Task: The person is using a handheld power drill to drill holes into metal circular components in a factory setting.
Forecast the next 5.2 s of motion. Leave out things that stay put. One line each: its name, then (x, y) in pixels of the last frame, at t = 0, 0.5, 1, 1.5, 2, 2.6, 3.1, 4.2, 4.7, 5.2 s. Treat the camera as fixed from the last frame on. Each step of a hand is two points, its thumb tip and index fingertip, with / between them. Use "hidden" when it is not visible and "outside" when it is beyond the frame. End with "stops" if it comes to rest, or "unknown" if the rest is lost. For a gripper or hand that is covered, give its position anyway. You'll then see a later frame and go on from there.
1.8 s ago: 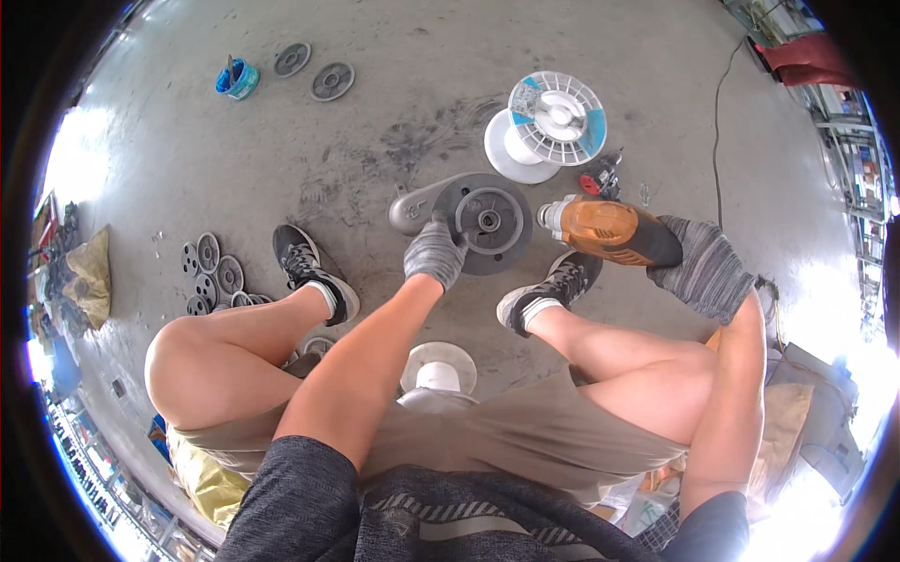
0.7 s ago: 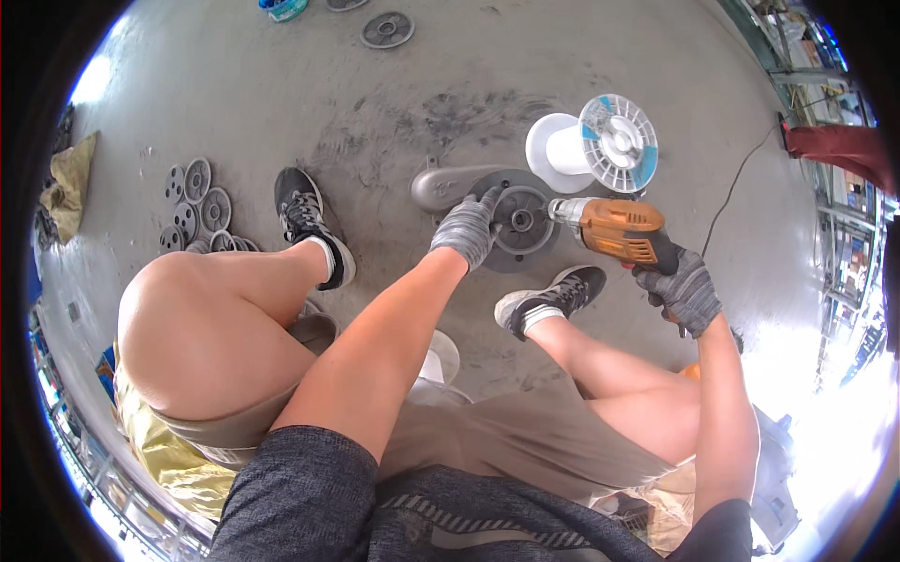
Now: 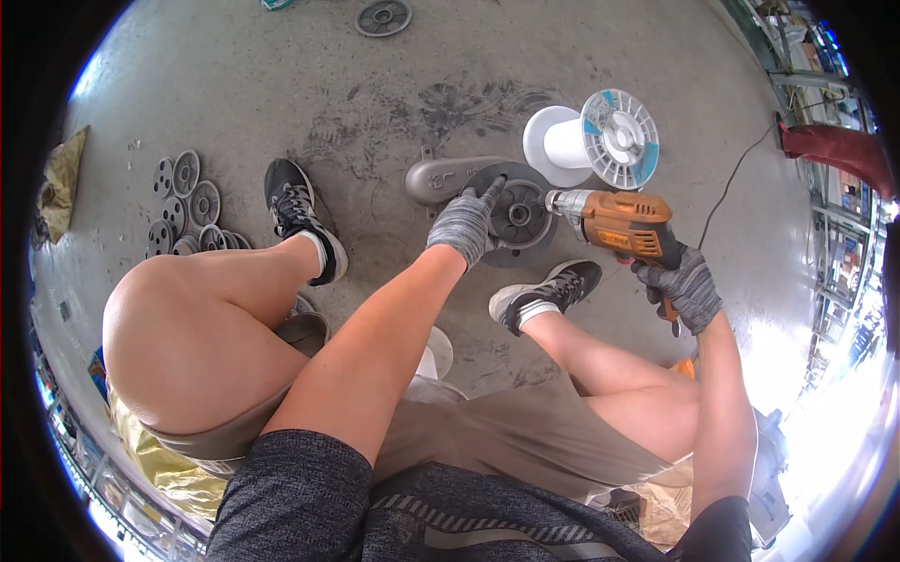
orange power drill: (626, 222) (624, 223) (622, 224) (622, 223) (607, 222) (613, 227) (614, 235) (607, 235) stops

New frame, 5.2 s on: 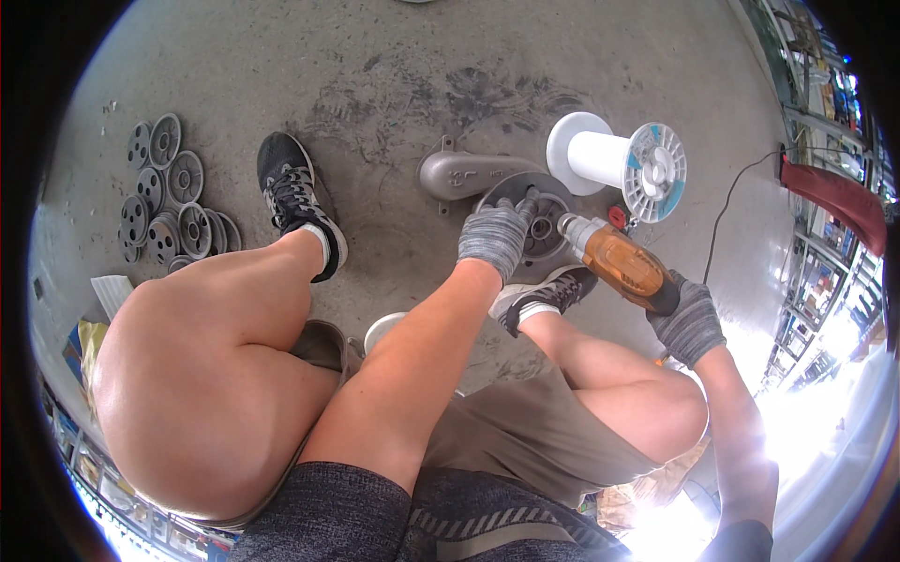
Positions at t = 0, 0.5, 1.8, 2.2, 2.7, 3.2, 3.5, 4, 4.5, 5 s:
orange power drill: (622, 261) (622, 261) (620, 261) (616, 261) (607, 258) (647, 291) (630, 313) (611, 289) (598, 276) (611, 281)
gray metal wheel: (540, 228) (541, 227) (541, 227) (538, 226) (520, 211) (496, 198) (473, 140) (389, 16) (383, 0) (383, 0)
left hand: (510, 245)/(527, 192) (508, 238)/(526, 193) (510, 244)/(527, 193) (511, 249)/(525, 192) (507, 251)/(521, 182) (492, 199)/(481, 177) (457, 138)/(442, 134) outside (257, 277)/(259, 271) (272, 299)/(267, 293)
right hand: (652, 304)/(655, 284) (651, 304)/(654, 282) (650, 304)/(652, 284) (646, 305)/(650, 281) (646, 299)/(648, 280) (675, 331)/(678, 314) (664, 345)/(664, 326) (655, 327)/(653, 309) (647, 317)/(646, 295) (640, 309)/(641, 288)

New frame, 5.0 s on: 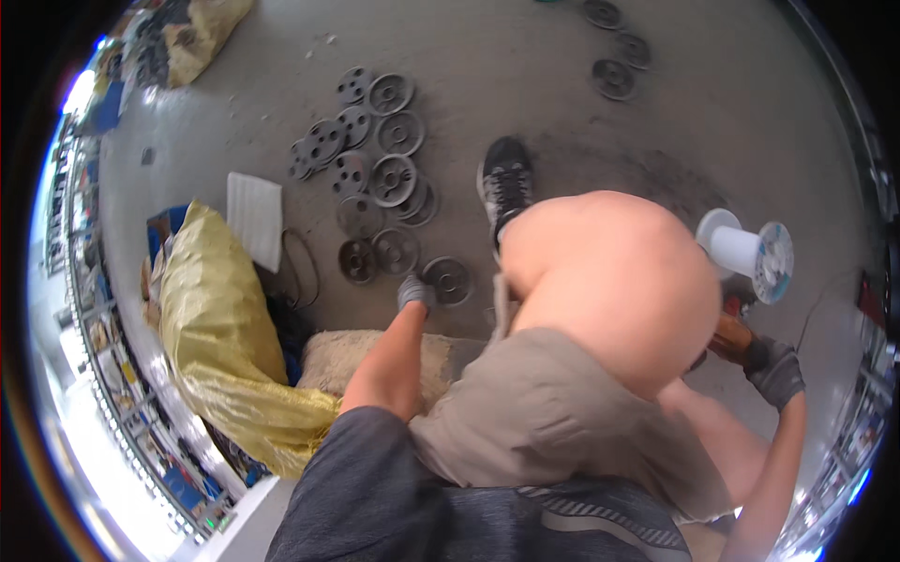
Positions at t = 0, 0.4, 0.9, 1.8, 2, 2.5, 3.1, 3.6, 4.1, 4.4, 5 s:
orange power drill: (733, 339) (711, 328) (707, 340) (753, 355) (753, 341) (752, 317) (751, 316) (750, 316) (744, 316) stops
gray metal wheel: (446, 281) (396, 121) (697, 218) (680, 278) (680, 275) (679, 278) stops
left hand: (424, 282)/(419, 276) (376, 114)/(373, 105) (702, 194)/(704, 186) (658, 273)/(646, 255) (662, 257)/(663, 236) (659, 268)/(667, 242) (660, 270)/(672, 245) (660, 270)/(670, 245) (662, 270)/(672, 247) (662, 274)/(672, 252) (661, 274)/(676, 255)
right hand: (750, 363)/(752, 348) (742, 364)/(740, 339) (728, 384)/(727, 359) (763, 396)/(771, 363) (760, 384)/(770, 351) (753, 357)/(758, 340) (751, 353)/(753, 337) (750, 353)/(753, 338) (751, 352)/(756, 326) (752, 355)/(756, 333) (757, 358)/(761, 339)

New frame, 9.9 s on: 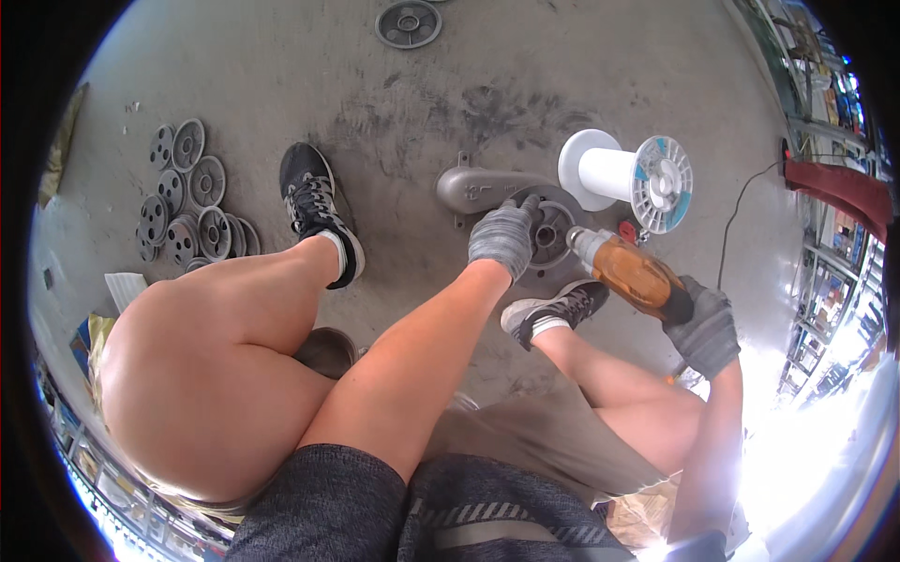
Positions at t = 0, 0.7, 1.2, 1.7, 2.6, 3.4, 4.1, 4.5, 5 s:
orange power drill: (633, 274) (631, 305) (611, 290) (639, 282) (621, 265) (599, 287) (643, 275) (646, 266) (644, 263)
gray metal wheel: (544, 236) (515, 138) (435, 4) (412, 16) stops
gray metal wheel: hidden hidden hidden (264, 282) (252, 295) (490, 146) (540, 230) stops
left hand: (517, 231)/(529, 198) (510, 117)/(496, 123) (332, 7)/outside (268, 278)/(267, 273) (242, 305)/(239, 301) (489, 111)/(501, 90) (522, 216)/(518, 192) stops
right hand: (671, 313)/(673, 287) (668, 342)/(668, 324) (654, 325)/(655, 306) (669, 308)/(666, 283) (661, 292)/(659, 266) (629, 326)/(628, 294) (655, 327)/(663, 291) (651, 316)/(656, 289) (650, 311)/(652, 289)

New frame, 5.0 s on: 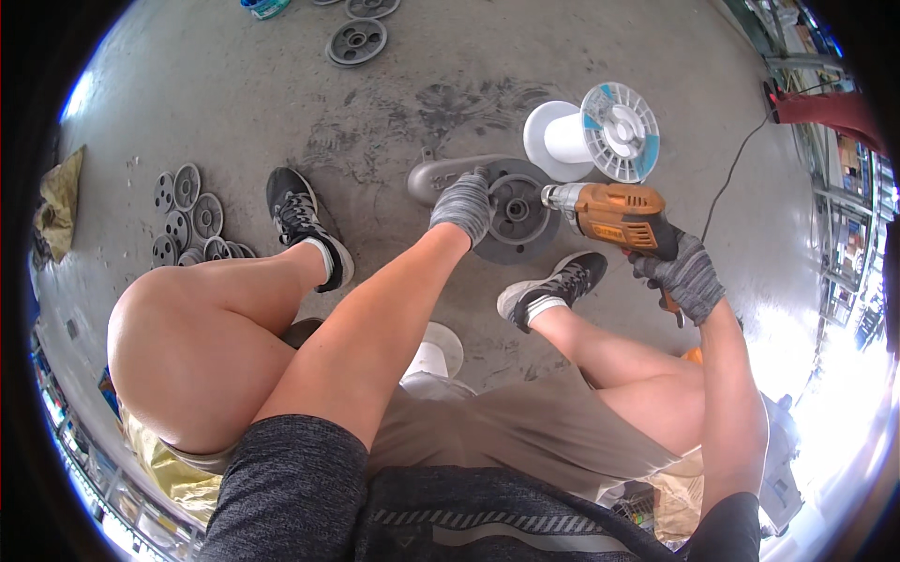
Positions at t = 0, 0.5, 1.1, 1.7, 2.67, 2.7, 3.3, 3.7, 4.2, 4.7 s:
right hand: (636, 262)/(635, 241) (638, 260)/(637, 231) (644, 256)/(642, 229) (647, 256)/(643, 227) stops

